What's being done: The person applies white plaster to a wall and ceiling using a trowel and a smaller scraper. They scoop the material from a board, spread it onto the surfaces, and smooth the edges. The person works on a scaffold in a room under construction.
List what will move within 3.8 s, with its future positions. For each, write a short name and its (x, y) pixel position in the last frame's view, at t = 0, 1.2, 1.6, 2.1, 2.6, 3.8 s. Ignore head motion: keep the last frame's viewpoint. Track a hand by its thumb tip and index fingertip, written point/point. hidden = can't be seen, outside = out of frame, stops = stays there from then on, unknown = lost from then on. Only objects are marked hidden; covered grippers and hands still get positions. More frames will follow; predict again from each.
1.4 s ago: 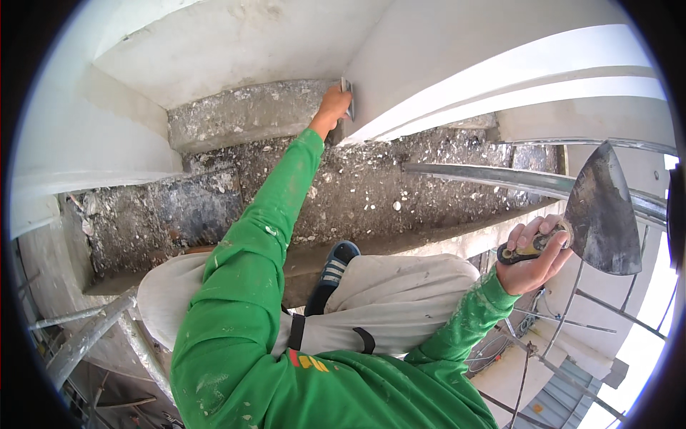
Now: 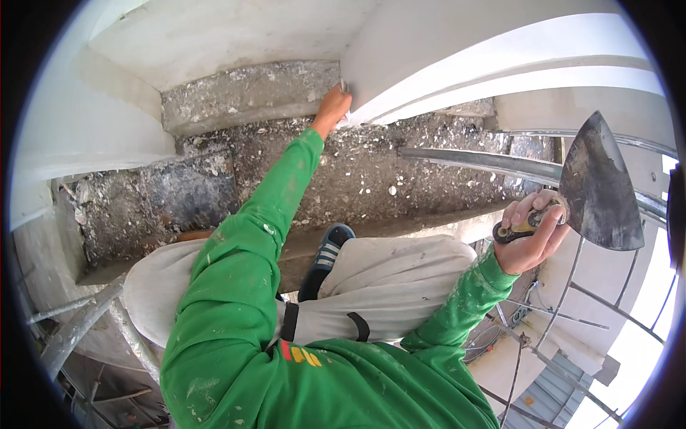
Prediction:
rectangular metal scraper with white grip: (345, 97) (410, 60) (363, 22) (315, 103) (334, 112) outside
wide putty knife with black and yellow handle: (592, 193) (597, 197) (479, 165) (591, 179) (585, 172) (557, 150)
left hand: (348, 95)/(348, 92) (385, 42)/(406, 10) outside (311, 98)/(310, 89) (331, 106)/(325, 98) outside
right hand: (564, 211)/(547, 205) (556, 276)/(558, 219) (506, 206)/(509, 166) (541, 202)/(537, 176) (540, 190)/(536, 172) (547, 213)/(523, 167)

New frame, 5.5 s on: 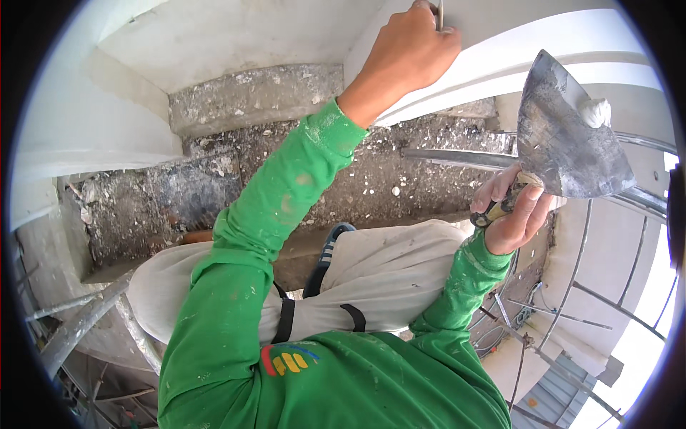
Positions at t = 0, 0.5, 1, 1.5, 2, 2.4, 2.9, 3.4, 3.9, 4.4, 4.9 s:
rectangular metal scraper with white grip: (439, 15) (312, 39) (340, 106) (374, 79) outside (391, 120) (465, 37) (365, 135) (329, 118) (339, 115) (384, 70)
wide putty knife with black and yellow handle: (563, 145) (588, 182) (573, 160) (571, 156) (607, 166) (449, 178) (474, 134) (414, 170) (380, 201) (366, 197) (362, 196)
left hand: (448, 38)/(429, 25) (302, 26)/(307, 22) (338, 100)/(337, 97) (378, 82)/(374, 75) outside (371, 99)/(393, 78) (420, 87)/(428, 29) (344, 109)/(359, 103) (325, 113)/(323, 103) (340, 113)/(341, 107) (391, 86)/(380, 78)
right hand: (544, 188)/(536, 153) (568, 218)/(545, 194) (556, 198)/(540, 174) (553, 195)/(537, 171) (573, 203)/(558, 171) (466, 193)/(457, 169) (500, 202)/(470, 154) (441, 188)/(430, 166) (357, 220)/(363, 212) (353, 218)/(360, 210) (348, 217)/(352, 212)

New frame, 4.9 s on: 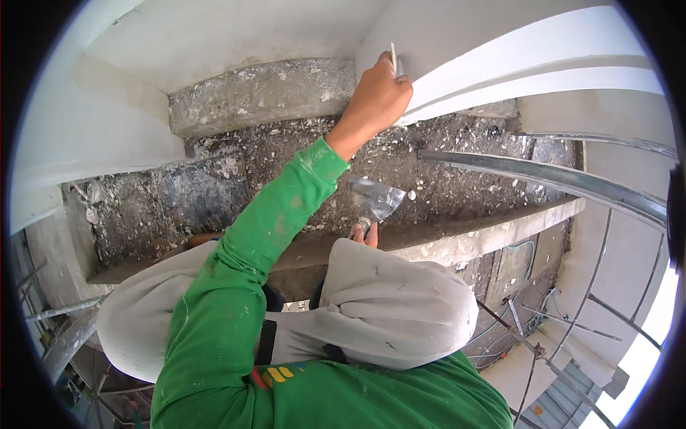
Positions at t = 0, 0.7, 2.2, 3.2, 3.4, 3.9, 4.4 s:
rectangular metal scraper with white grip: (396, 62) (319, 65) outside (323, 105) (342, 104) (357, 95) (469, 9)
wide putty knife with black and yellow handle: (374, 202) (374, 203) (395, 190) (400, 205) (371, 205) (364, 200) (365, 197)
left hand: (404, 80)/(392, 72) (309, 61)/(313, 50) outside (322, 102)/(321, 94) (342, 103)/(339, 94) (361, 95)/(364, 91) (480, 36)/(467, 23)
right hand: (358, 225)/(363, 219) (357, 227)/(362, 220) (384, 217)/(378, 215) (389, 227)/(383, 220) (362, 225)/(359, 219) (356, 220)/(352, 219) (358, 219)/(355, 218)

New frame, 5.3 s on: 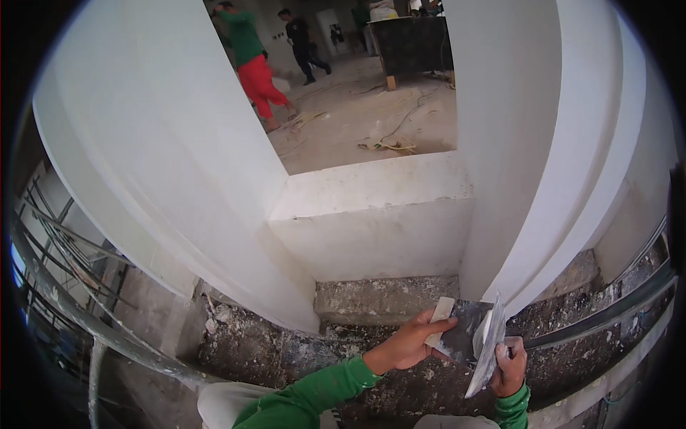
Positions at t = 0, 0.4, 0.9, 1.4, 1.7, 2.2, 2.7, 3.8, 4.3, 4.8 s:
rectangular metal scraper with white grip: (461, 330) (431, 280) (445, 344) (432, 313) (452, 312) (467, 293) (494, 220) (485, 338) (492, 364) (480, 344)
wide putty knife with black and yellow handle: (489, 349) (539, 361) (500, 356) (473, 394) (465, 394) (464, 394) (466, 395) (570, 362) (532, 371) (551, 379)
left hand: (449, 319)/(456, 309) (400, 283)/(407, 261) (443, 342)/(459, 337) (429, 309)/(430, 306) (451, 308)/(452, 306) (470, 299)/(470, 293) (499, 253)/(494, 254) (472, 325)/(488, 329) (490, 367)/(506, 354) (468, 349)/(472, 341)
right hand: (495, 361)/(496, 344) (515, 387)/(525, 365) (501, 389)/(498, 369) (462, 412)/(463, 407) (456, 411)/(459, 405) (454, 411)/(460, 404) (456, 413)/(457, 408) (557, 390)/(548, 385) (522, 401)/(521, 383) (538, 405)/(536, 396)

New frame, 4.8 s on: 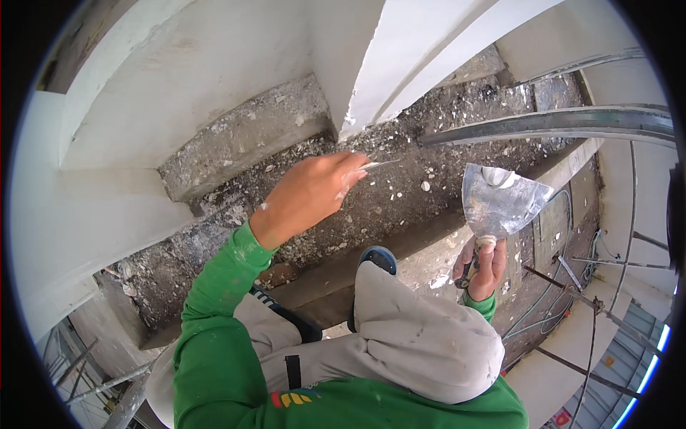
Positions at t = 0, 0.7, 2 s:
wide putty knife with black and yellow handle: (499, 205) (472, 194) (450, 190)
right hand: (492, 244)/(483, 226) (468, 230)/(459, 213) (448, 227)/(440, 210)

